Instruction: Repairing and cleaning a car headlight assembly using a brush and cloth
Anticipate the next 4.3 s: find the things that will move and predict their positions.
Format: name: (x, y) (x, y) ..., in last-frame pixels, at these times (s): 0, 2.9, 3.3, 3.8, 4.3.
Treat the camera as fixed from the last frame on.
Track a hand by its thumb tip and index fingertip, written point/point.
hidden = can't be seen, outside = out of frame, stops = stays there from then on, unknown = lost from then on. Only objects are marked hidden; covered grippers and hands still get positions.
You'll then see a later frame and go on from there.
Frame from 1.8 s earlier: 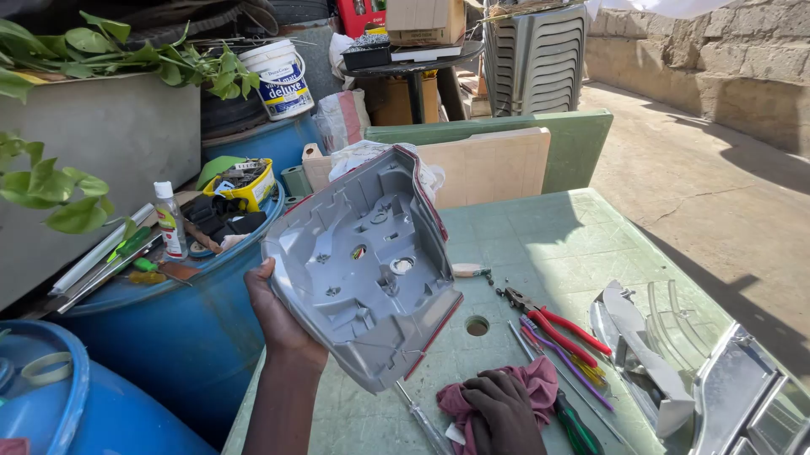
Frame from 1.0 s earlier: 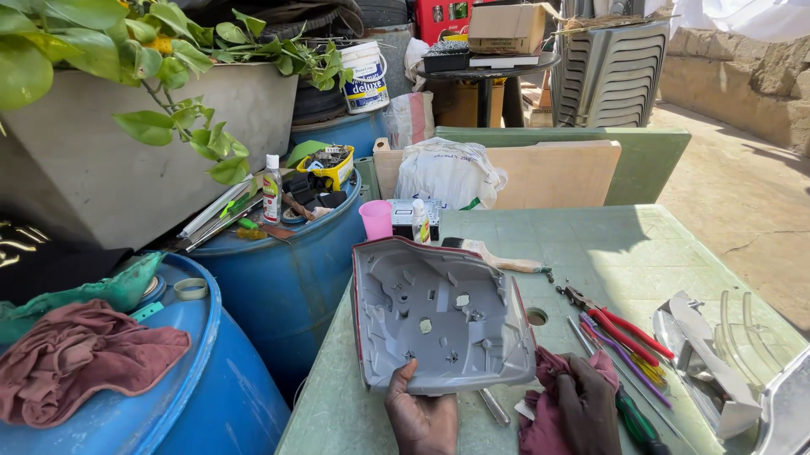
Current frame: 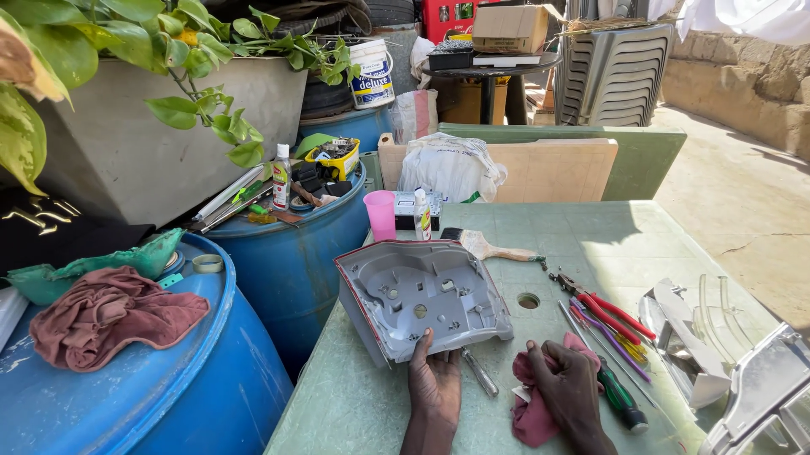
maroon cleaning cloth: (542, 394) (529, 373) (526, 432) outside outside
left hand: (430, 332)/(421, 323) (518, 387)/(520, 355) (521, 450)/(504, 378) outside outside
right hand: (531, 344)/(562, 373) (549, 359)/(541, 361) (608, 398)/(568, 397) (580, 446)/(566, 423) outside/(615, 447)

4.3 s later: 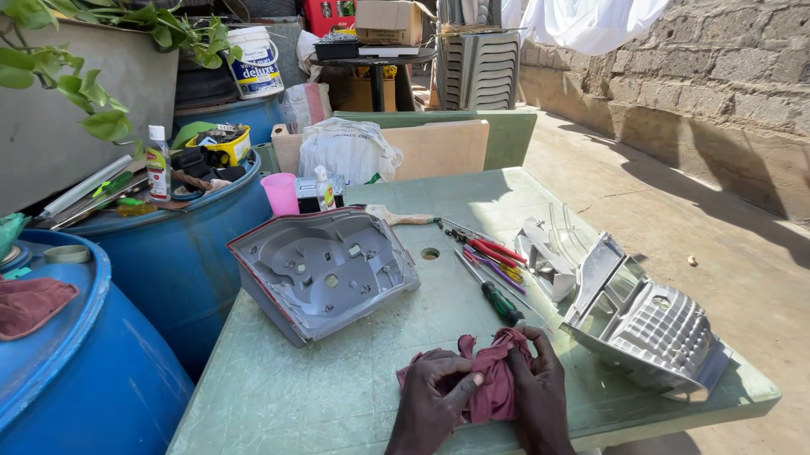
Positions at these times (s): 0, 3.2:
maroon cleaning cloth: (483, 377) (497, 359)
left hand: (484, 376)/(485, 376) (535, 345)/(555, 293)
right hand: (507, 341)/(505, 336) (503, 353)/(488, 335)

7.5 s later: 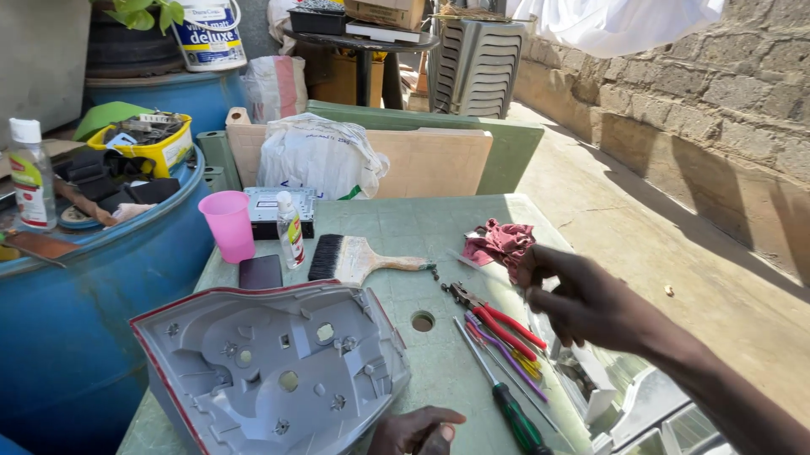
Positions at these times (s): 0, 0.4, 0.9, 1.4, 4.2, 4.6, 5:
maroon cleaning cloth: (500, 245) (500, 245) (500, 245) (500, 245) (654, 368) outside outside
chrome reflector insert: (664, 423) (664, 423) (664, 423) outside (385, 353) (361, 434) (380, 435)
thin metal screwdriver: (500, 278) (496, 453) outside outside hidden outside outside
left hand: (447, 420)/(464, 414) (453, 379)/(479, 401) (466, 391)/(492, 429) outside outside outside outside
right hand: (526, 297)/(525, 301) outside unknown

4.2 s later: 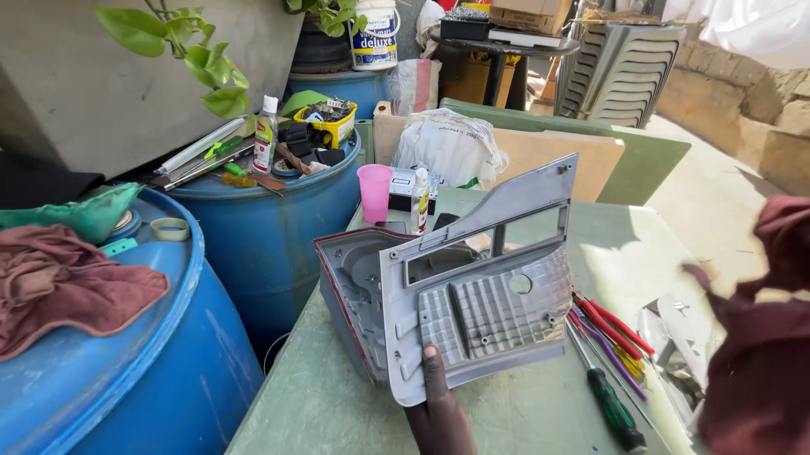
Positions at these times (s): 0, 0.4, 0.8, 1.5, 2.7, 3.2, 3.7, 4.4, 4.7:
maroon cleaning cloth: (759, 348) outside outside outside outside outside outside outside outside
chrome reflector insert: (487, 291) (459, 345) (473, 354) (477, 353) (475, 337) stops
thin metal screwdriver: hidden (577, 417) outside outside outside outside outside (472, 449) (469, 447)
left hand: (430, 354)/(406, 342) (402, 414)/(392, 386) (414, 423)/(403, 393) (424, 426)/(416, 397) (444, 414)/(425, 388) (441, 407)/(425, 390) (443, 410)/(420, 389) (443, 413)/(414, 385) (443, 407)/(425, 385)
right hand: (781, 267)/(728, 245) (575, 453)/(568, 409) outside outside outside outside outside outside outside

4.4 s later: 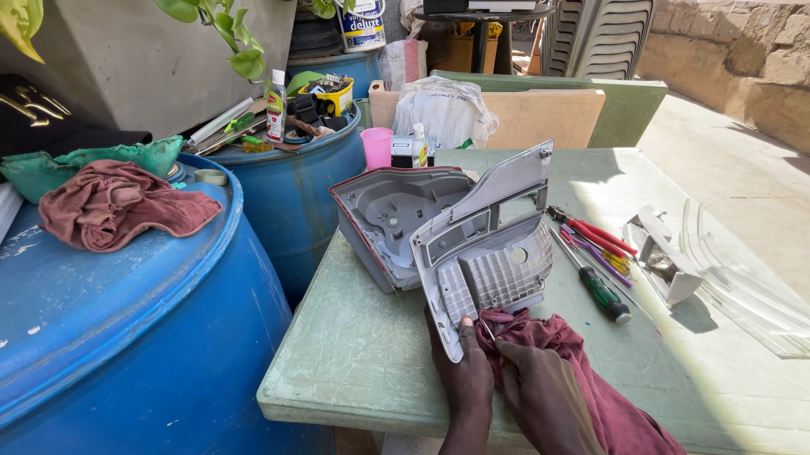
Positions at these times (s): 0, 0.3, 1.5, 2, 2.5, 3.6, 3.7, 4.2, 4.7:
maroon cleaning cloth: (572, 367) (567, 370) (584, 382) (590, 390) (593, 386) (558, 357) (564, 357) (568, 364) (571, 378)
chrome reflector insert: (485, 255) (485, 260) (486, 253) (492, 259) (487, 255) (506, 255) (516, 255) stops
thin metal screwdriver: (491, 335) (488, 339) (488, 321) (492, 311) (655, 368) (480, 335) (478, 330) (476, 331) (477, 324)
left hand: (463, 322)/(435, 306) (463, 319)/(444, 308) (463, 318)/(446, 306) (467, 322)/(451, 307) (464, 318)/(443, 310) (472, 333)/(468, 304) (473, 334)/(471, 306) (484, 326)/(475, 309) (481, 326)/(478, 312)
right hand: (505, 369)/(492, 372) (495, 367)/(493, 371) (496, 350)/(486, 358) (497, 326)/(489, 304) (656, 396)/(647, 361) (494, 350)/(471, 340) (488, 346)/(471, 347) (488, 346)/(506, 358) (483, 334)/(480, 349)

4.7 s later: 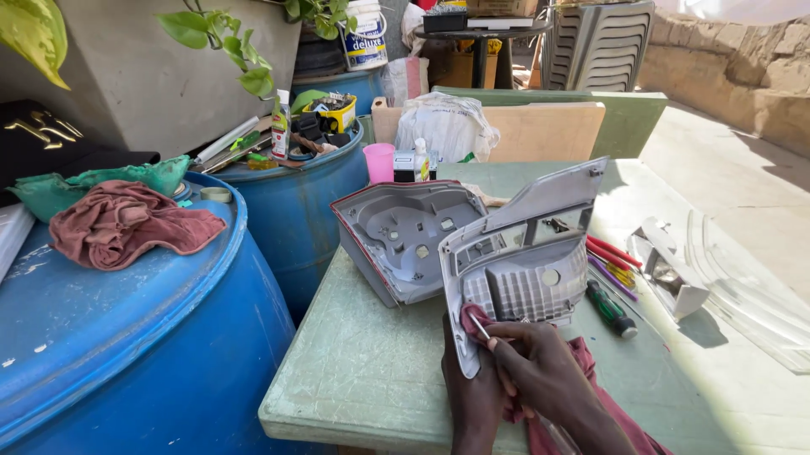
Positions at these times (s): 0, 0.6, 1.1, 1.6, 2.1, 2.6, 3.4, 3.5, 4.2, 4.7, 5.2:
maroon cleaning cloth: (580, 385) (577, 366) (574, 363) (561, 365) (558, 358) (558, 359) (568, 368) (570, 383) (561, 375) (563, 372) (555, 373)
chrome reflector insert: (519, 263) (530, 252) (525, 252) (503, 272) (509, 268) (508, 261) (522, 258) (526, 263) (515, 264) (499, 263) (491, 272)
thin metal screwdriver: (483, 330) (476, 299) (466, 286) (459, 313) (454, 318) (456, 325) (462, 328) (459, 317) (469, 339) (454, 324) (447, 341)
left hand: (488, 333)/(485, 318) (496, 334)/(481, 308) (500, 323)/(470, 295) (434, 336)/(449, 321) (419, 272)/(472, 289) (421, 303)/(452, 278) (459, 337)/(444, 308) (443, 327)/(443, 305) (428, 320)/(432, 304) (415, 313)/(435, 292) (416, 320)/(440, 334)
right hand: (490, 341)/(486, 356) (489, 320)/(498, 339) (471, 303)/(460, 309) (465, 326)/(455, 335) (462, 332)/(450, 344) (467, 346)/(468, 362) (466, 341)/(472, 354) (463, 335)/(468, 356) (476, 357)/(480, 377) (464, 342)/(477, 360) (455, 351)/(461, 362)

